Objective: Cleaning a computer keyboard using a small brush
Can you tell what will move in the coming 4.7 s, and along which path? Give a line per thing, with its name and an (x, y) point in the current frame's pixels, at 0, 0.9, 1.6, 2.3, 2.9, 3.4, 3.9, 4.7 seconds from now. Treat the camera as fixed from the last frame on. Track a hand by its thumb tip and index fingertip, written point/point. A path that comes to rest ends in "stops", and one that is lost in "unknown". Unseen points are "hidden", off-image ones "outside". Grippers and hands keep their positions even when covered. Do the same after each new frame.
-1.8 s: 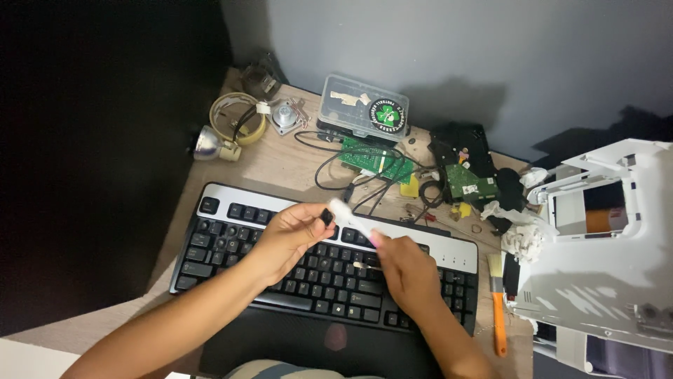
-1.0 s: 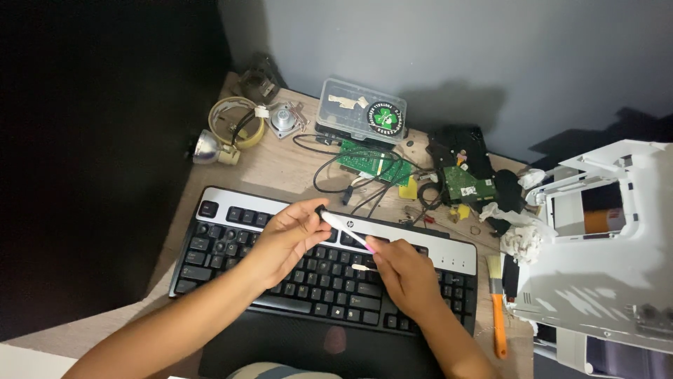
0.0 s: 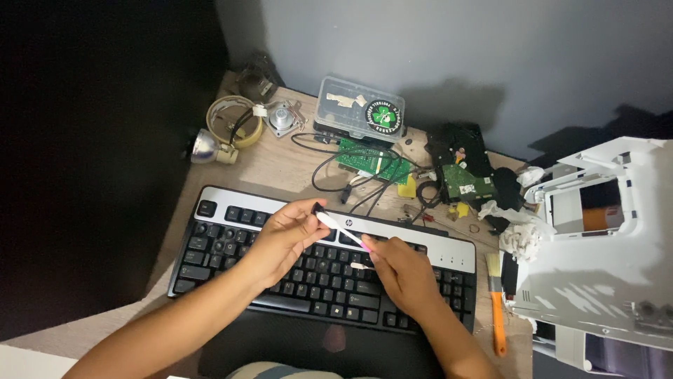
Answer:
pink and white toothbrush: (364, 246) (366, 247) (377, 241) (367, 242) stops
right hand: (375, 258)/(363, 237) (376, 258)/(366, 239) (386, 251)/(378, 232) (377, 255)/(367, 234) stops

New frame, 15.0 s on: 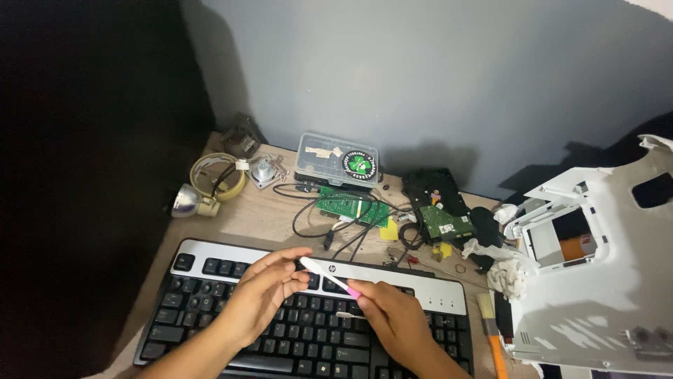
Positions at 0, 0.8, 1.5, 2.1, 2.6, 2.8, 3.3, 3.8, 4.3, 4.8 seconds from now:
pink and white toothbrush: (353, 293) (354, 296) (364, 288) stops
black keycap: (300, 263) (301, 267) (313, 254) (317, 260) (315, 260) (313, 257) (321, 273) (314, 264) (315, 264) (310, 253)
left hand: (293, 268)/(309, 253) (296, 270)/(312, 252) (312, 265)/(323, 246) (313, 273)/(323, 248) (310, 266)/(320, 246) (308, 265)/(316, 248) (315, 283)/(323, 264) (310, 273)/(320, 255) (310, 272)/(320, 256) (306, 263)/(315, 247)
right hand: (362, 300)/(351, 283) (363, 304)/(351, 285) (372, 297)/(360, 277) (377, 298)/(366, 281) stops

